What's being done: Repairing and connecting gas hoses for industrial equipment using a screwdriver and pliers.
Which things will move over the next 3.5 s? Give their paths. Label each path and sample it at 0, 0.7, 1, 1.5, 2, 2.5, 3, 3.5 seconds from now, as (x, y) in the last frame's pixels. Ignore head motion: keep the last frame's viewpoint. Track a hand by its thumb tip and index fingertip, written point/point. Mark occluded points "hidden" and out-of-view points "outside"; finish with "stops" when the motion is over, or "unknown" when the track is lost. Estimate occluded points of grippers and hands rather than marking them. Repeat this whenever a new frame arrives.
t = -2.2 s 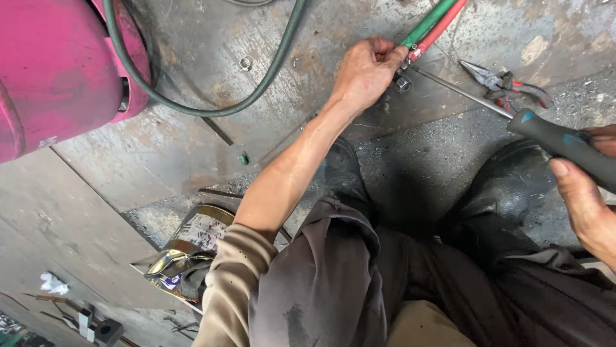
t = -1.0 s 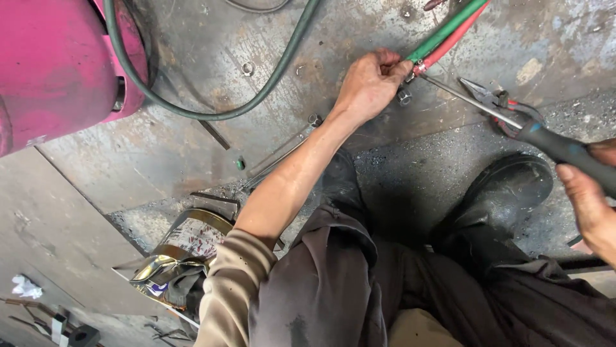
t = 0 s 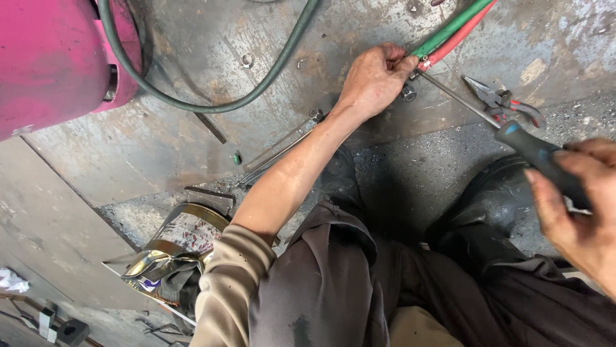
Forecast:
screwdriver with dark grey and blue handle: (508, 132) (495, 131) (496, 140) (506, 134) (507, 128) (502, 137) (512, 129) (501, 126)
right hand: (531, 175)/(557, 164) (516, 188)/(546, 177) (514, 193)/(550, 179) (523, 189)/(560, 166) (530, 182)/(561, 160) (513, 198)/(542, 170) (526, 185)/(569, 159) (525, 181)/(561, 160)

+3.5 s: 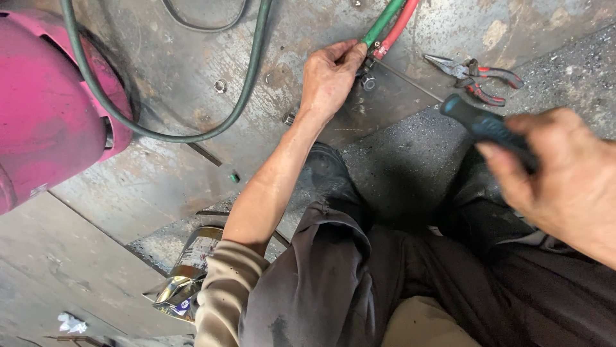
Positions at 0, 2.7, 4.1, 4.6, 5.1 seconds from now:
screwdriver with dark grey and blue handle: (452, 106) (465, 111) hidden hidden (545, 91)
gas cutting torch with red handle: (292, 120) (313, 116) (347, 110) (355, 109) (350, 110)
green and red twin gas hose: (396, 23) outside outside (447, 9) (449, 2)
left hand: (362, 47)/(355, 44) (379, 53)/(374, 50) (410, 41)/(408, 38) (420, 46)/(416, 39) (419, 42)/(418, 35)
right hand: (487, 156)/(515, 129) (490, 168)/(531, 130) unknown

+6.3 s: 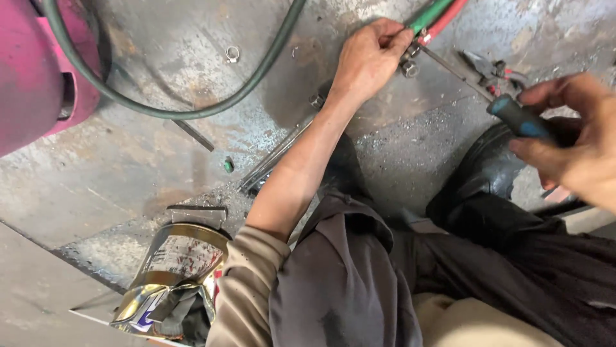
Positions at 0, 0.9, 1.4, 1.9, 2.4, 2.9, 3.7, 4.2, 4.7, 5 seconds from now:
screwdriver with dark grey and blue handle: (501, 107) (505, 101) (484, 113) (495, 99) (468, 114) (475, 105) (490, 99) (499, 93) (495, 98) (488, 95)
gas cutting torch with red handle: (321, 102) (379, 66) (385, 60) (382, 58) (375, 58) (376, 60) (393, 50) (393, 51) (378, 62) (379, 57)
green and red twin gas hose: (441, 14) (438, 0) outside outside outside outside outside outside outside outside
left hand: (407, 33)/(399, 32) (387, 28)/(391, 26) (391, 26)/(394, 27) (389, 24)/(389, 21) (386, 22)/(387, 22) (386, 29)/(384, 27) (397, 22)/(393, 21) (393, 25)/(390, 24) (385, 23)/(386, 22) (387, 25)/(389, 21)
right hand: (519, 144)/(534, 106) (517, 141)/(519, 112) (500, 131)/(502, 123) (495, 130)/(514, 97) (477, 155)/(496, 119) (494, 131)/(494, 103) (498, 120)/(500, 107) (498, 115)/(505, 81) (496, 131)/(508, 94) (515, 131)/(497, 93)

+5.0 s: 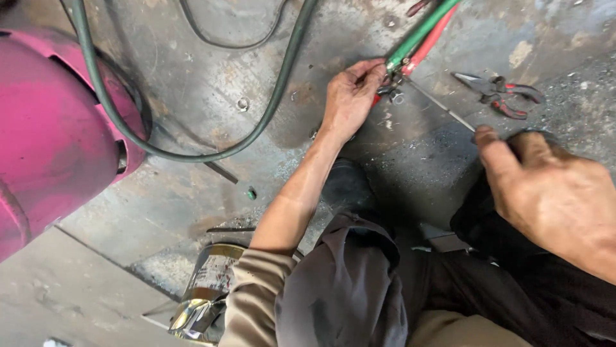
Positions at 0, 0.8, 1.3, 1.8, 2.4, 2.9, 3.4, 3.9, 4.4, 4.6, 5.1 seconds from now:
screwdriver with dark grey and blue handle: (476, 134) (480, 135) (477, 134) (490, 128) (480, 132) (484, 123) (474, 132) (480, 125) (487, 125) (488, 130) (543, 161)
gas cutting torch with red handle: (377, 97) (381, 98) (381, 97) (390, 88) (382, 90) (385, 85) (381, 87) (393, 83) (391, 86) (391, 89) (347, 153)
green and red twin gas hose: (427, 33) (428, 36) (425, 38) (429, 33) (424, 33) (428, 26) (425, 26) (430, 31) (429, 31) (432, 31) (457, 44)
left hand: (380, 70)/(384, 64) (386, 72)/(387, 64) (385, 69)/(385, 61) (387, 66)/(387, 59) (386, 63)/(389, 60) (388, 57)/(388, 57) (383, 58)/(384, 59) (391, 59)/(390, 58) (391, 61)/(391, 60) (391, 63)/(392, 64) (407, 77)/(410, 78)
right hand: (506, 168)/(485, 131) (492, 159)/(491, 127) (479, 172)/(487, 126) (503, 139)/(502, 130) (484, 156)/(488, 139) (485, 145)/(495, 109) (483, 166)/(492, 138) (497, 146)/(497, 123) (486, 151)/(498, 117) (488, 153)/(502, 125) (566, 194)/(550, 161)

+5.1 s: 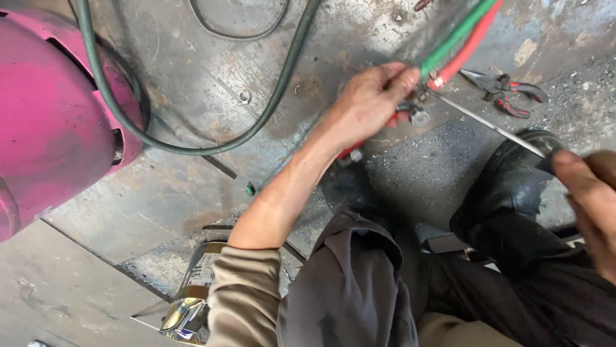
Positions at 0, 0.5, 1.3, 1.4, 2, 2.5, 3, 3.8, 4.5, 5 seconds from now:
screwdriver with dark grey and blue handle: (549, 161) (523, 188) (590, 154) outside outside outside outside (505, 167) (480, 178) (474, 182)
gas cutting torch with red handle: (350, 150) (363, 179) (357, 191) (354, 201) (378, 203) (350, 220) (385, 205) (335, 194) (335, 183) (333, 184)
green and red twin gas hose: (465, 40) (473, 70) (474, 49) (504, 60) (559, 68) (560, 60) (541, 63) (422, 53) (412, 80) (414, 81)
left hand: (413, 74)/(415, 75) (427, 103)/(432, 139) (412, 131)/(410, 150) (410, 153)/(409, 170) (402, 174)/(394, 185) (415, 182)/(407, 189) (413, 174)/(404, 178) (374, 113)/(374, 128) (377, 109)/(391, 135) (380, 105)/(388, 139)
right hand: (571, 194)/(556, 161) (547, 221)/(527, 183) (586, 190)/(587, 179) (577, 160)/(583, 157) (582, 47)/(614, 29) outside (593, 4)/outside (525, 197)/(526, 169) (503, 202)/(500, 183) (495, 208)/(491, 185)

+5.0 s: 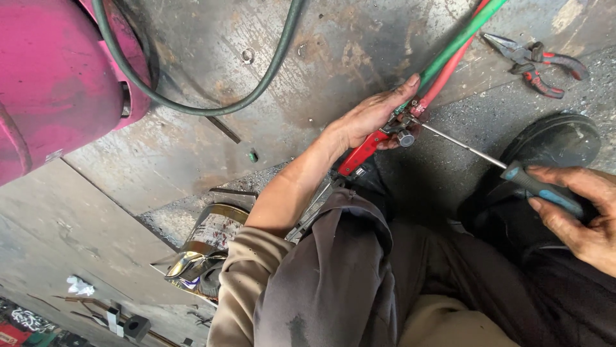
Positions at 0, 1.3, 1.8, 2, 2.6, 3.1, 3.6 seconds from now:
screwdriver with dark grey and blue handle: (513, 172) (509, 179) (511, 174) (508, 166) (499, 174) (505, 173) (500, 183)
green and red twin gas hose: (457, 48) (460, 47) (463, 44) (453, 51) (456, 43) (469, 41) (468, 47)
left hand: (412, 76)/(418, 116) (417, 77)/(418, 122) (417, 78)/(419, 121) (415, 78)/(415, 123) (418, 78)/(412, 124) (414, 78)/(411, 124) (418, 84)/(413, 130)
right hand: (534, 202)/(533, 176) (517, 199)/(533, 187) (523, 189)/(531, 172) (522, 185)/(520, 158) (514, 180)/(504, 176) (510, 186)/(510, 160) (510, 193)/(497, 182)

